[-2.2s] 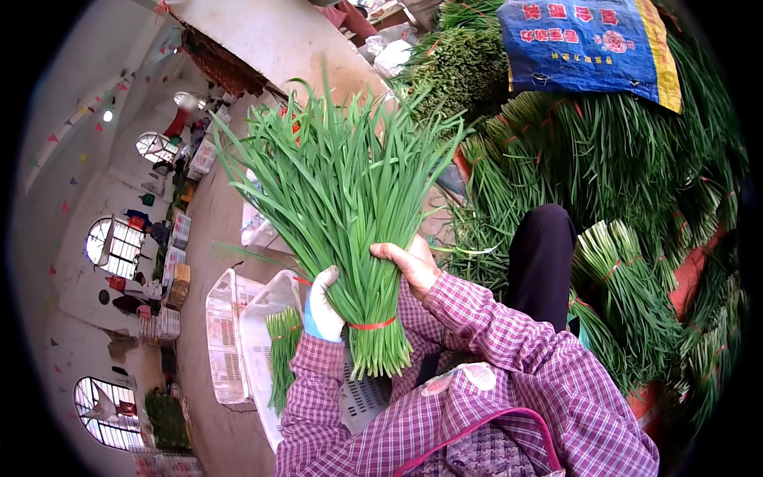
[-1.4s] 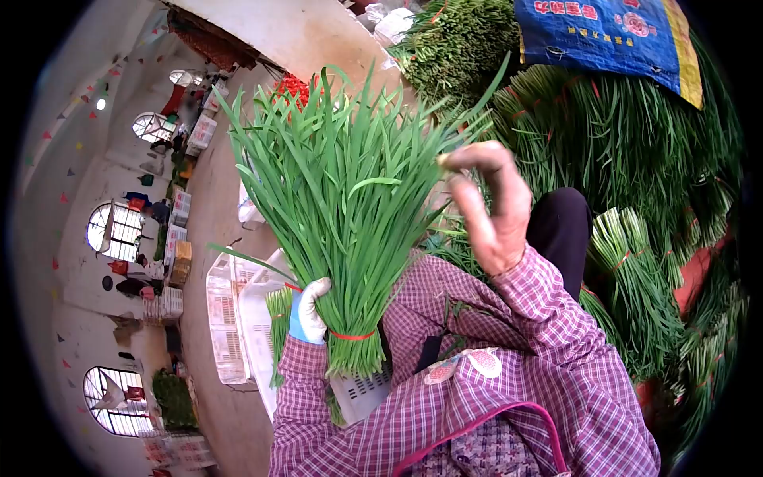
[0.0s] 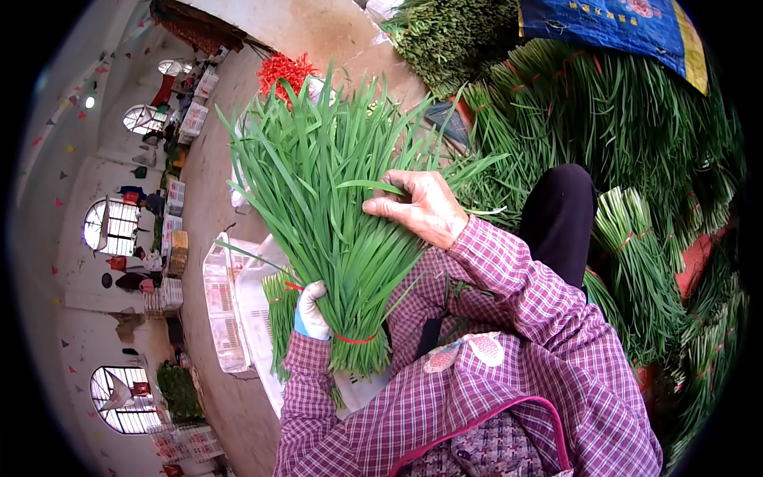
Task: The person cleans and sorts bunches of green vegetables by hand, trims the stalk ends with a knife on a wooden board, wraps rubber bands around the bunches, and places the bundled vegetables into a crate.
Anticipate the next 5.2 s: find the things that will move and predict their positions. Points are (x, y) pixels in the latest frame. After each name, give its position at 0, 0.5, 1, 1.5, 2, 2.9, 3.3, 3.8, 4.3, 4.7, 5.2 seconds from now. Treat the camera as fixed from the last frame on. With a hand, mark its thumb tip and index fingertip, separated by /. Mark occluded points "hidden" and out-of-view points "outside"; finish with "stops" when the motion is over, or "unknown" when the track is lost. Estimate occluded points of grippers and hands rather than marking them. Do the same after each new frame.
bunch of green chives with red band: (343, 233) (339, 234) (338, 246) (341, 246) (344, 246) (346, 252) (347, 251) stops
left hand: (320, 287)/(332, 262) (319, 292)/(330, 265) (314, 296)/(325, 270) (318, 296)/(329, 268) (322, 296)/(333, 270) (319, 308)/(330, 279) (321, 311)/(332, 284) (323, 312)/(332, 290) (328, 314)/(334, 295) (327, 310)/(337, 285) (326, 311)/(337, 286)
right hand: (370, 208)/(382, 195) (377, 178)/(383, 168) (378, 245)/(382, 230) (364, 218)/(374, 203) (366, 218)/(372, 193) (384, 190)/(391, 175) (377, 207)/(384, 197) (401, 125)/(399, 117) (374, 184)/(373, 164) (370, 189)/(375, 173) (370, 186)/(368, 165)

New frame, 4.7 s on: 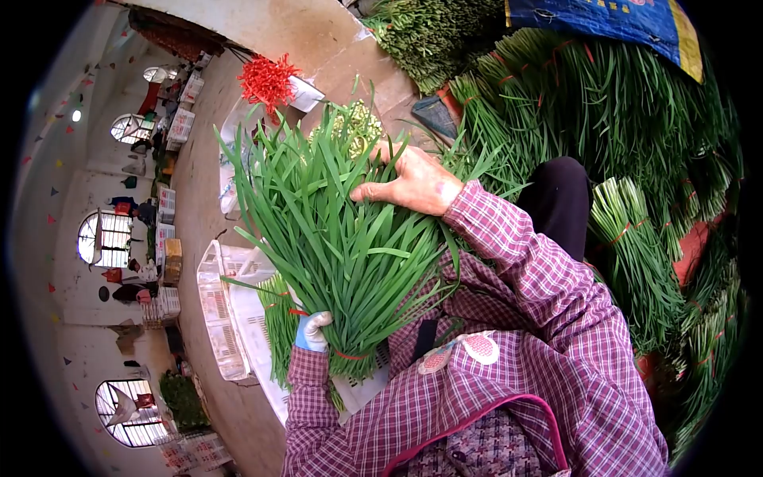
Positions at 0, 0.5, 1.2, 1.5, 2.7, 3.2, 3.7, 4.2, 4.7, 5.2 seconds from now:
bunch of green chives with red band: (343, 253) (342, 257) (341, 255) (345, 256) (296, 241) (388, 188) (344, 193) (329, 194) (314, 203) (304, 209)
left hand: (321, 317)/(330, 291) (321, 318)/(331, 292) (322, 320)/(334, 295) (322, 321)/(335, 296) (291, 293)/(298, 280) (301, 267)/(322, 250) (316, 213)/(334, 193) (316, 208)/(323, 192) (305, 218)/(310, 202) (303, 221)/(305, 208)
right hand: (356, 196)/(360, 178) (356, 194)/(352, 171) (388, 153)/(391, 138) (375, 187)/(377, 156) (463, 110)/(477, 82) (409, 219)/(395, 210) (382, 235)/(370, 226) (402, 224)/(406, 214) (378, 264)/(377, 256) (354, 258)/(369, 235)

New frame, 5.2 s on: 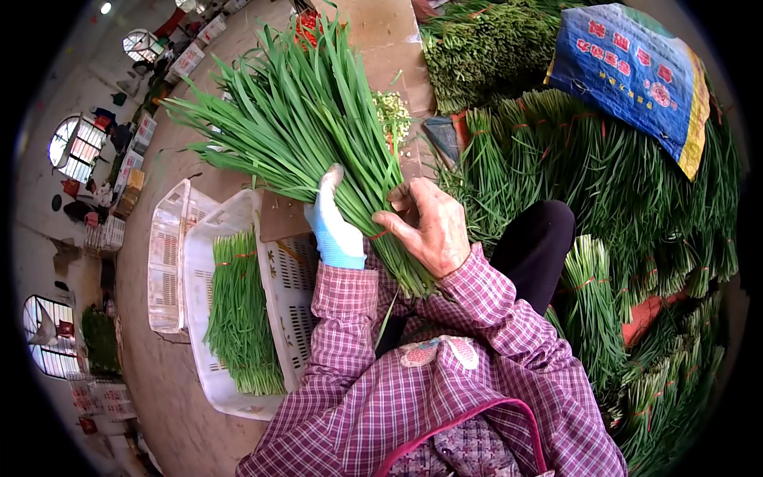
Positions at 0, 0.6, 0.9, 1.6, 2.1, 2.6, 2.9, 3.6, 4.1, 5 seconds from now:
bunch of green chives with red band: (334, 161) (334, 160) (342, 158) (371, 149) (396, 153) (415, 153) (372, 168) (365, 257) (376, 246) (377, 240)
left hand: (331, 171)/(333, 161) (327, 176)/(330, 167) (326, 180)/(334, 167) (355, 189)/(360, 178) (395, 199)/(392, 190) (420, 205)/(411, 196) (344, 220)/(344, 207) (321, 274)/(329, 262) (351, 261)/(354, 250) (345, 254)/(347, 245)
right hand: (381, 220)/(399, 203) (393, 222)/(401, 212) (396, 237)/(396, 233) (422, 85)/(419, 90) (499, 13)/(486, 13) outside (496, 6)/(508, 3) (414, 274)/(417, 250) (388, 246)/(397, 237) (344, 330)/(344, 315)

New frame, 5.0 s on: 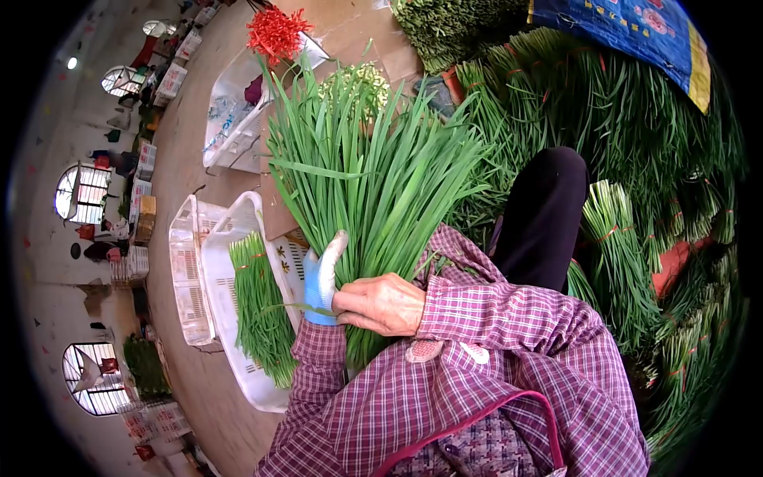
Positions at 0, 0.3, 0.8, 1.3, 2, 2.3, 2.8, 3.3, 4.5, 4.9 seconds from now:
bunch of green chives with red band: (370, 221) (365, 217) (342, 224) (348, 228) (363, 230) (366, 229) (364, 232) (368, 229) (386, 210) (388, 208)
left hand: (337, 242)/(340, 232) (327, 250)/(338, 237) (298, 254)/(295, 235) (298, 257)/(311, 241) (324, 254)/(319, 234) (324, 255)/(337, 242) (337, 246)/(343, 233) (345, 238)/(351, 226) (353, 234)/(359, 230) (351, 236)/(357, 236)
right hand: (343, 323)/(340, 308) (348, 338)/(356, 340) (408, 190)/(402, 149) (427, 251)/(416, 224) (401, 207)/(415, 184) (421, 159)/(414, 138) (381, 196)/(378, 184) (379, 226)/(377, 201) (357, 282)/(358, 267) (349, 281)/(348, 275)

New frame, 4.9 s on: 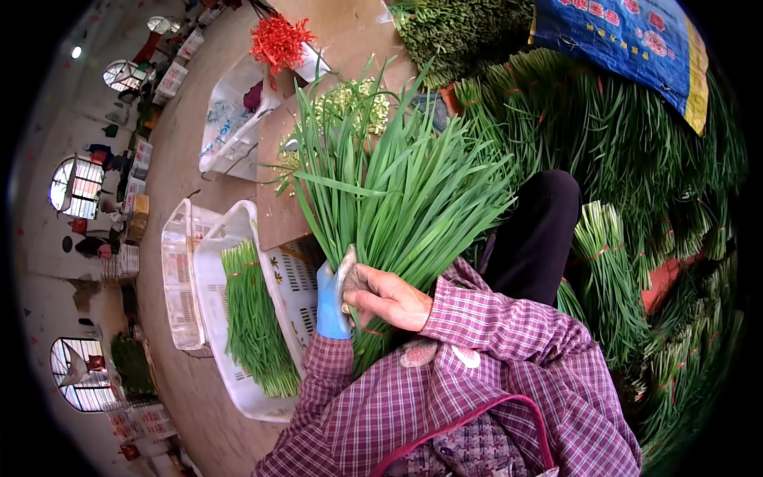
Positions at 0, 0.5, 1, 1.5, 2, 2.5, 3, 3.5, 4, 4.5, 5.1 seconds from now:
bunch of green chives with red band: (384, 227) (387, 229) (395, 229) (374, 223) (350, 228) (355, 227) (324, 225) (235, 221) (273, 209) (262, 207) (280, 233)
left hand: (347, 253)/(353, 253) (360, 255)/(366, 245) (374, 261)/(378, 251) (326, 256)/(332, 244) (301, 249)/(299, 230) (306, 247)/(314, 227) (261, 244)/(279, 227) (209, 253)/(222, 233) (249, 242)/(263, 219) (261, 229)/(214, 172) (298, 208)/(282, 166)
right hand: (345, 298)/(343, 292) (429, 166)/(433, 168) (339, 104)/(353, 94) (466, 42)/(471, 41) (385, 173)/(393, 162) (368, 193)/(383, 185) (479, 77)/(468, 84) (402, 174)/(406, 156) (282, 233)/(290, 204) (271, 221)/(281, 195) (357, 159)/(354, 140)

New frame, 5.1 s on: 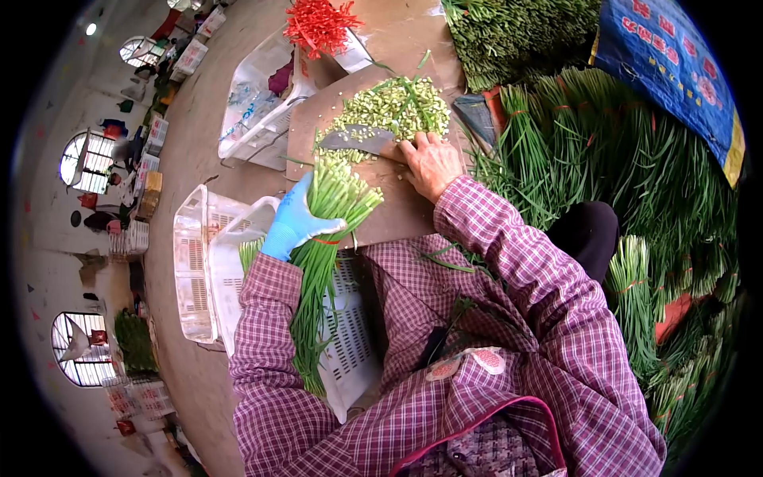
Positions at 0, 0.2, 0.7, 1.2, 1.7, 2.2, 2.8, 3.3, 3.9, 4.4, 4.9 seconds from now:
bunch of green chives with red band: (320, 248) (332, 249) (306, 244) (297, 253) (330, 260) (297, 255) (294, 256) (296, 256) (298, 254) (297, 255) (304, 261)
knife with wooden handle: (379, 143) (382, 140) (396, 135) (387, 186) (392, 196) (397, 177) (401, 196) (400, 191) (397, 187) (384, 186) (355, 141)
left hand: (343, 223)/(323, 171) (362, 228)/(333, 173) (373, 214)/(331, 166) (385, 209)/(334, 164) (370, 204)/(327, 163) (386, 209)/(344, 173) (383, 207)/(346, 176) (385, 208)/(351, 178) (382, 203)/(352, 178) (385, 207)/(348, 174) (376, 271)/(354, 246)
right hand: (409, 170)/(408, 149) (405, 162)/(408, 143) (420, 190)/(431, 172) (429, 227)/(435, 208) (419, 226)/(436, 219) (440, 225)/(450, 213) (441, 236)/(453, 226) (435, 222)/(449, 213) (427, 212)/(436, 199) (399, 202)/(407, 188) (369, 182)/(359, 140)

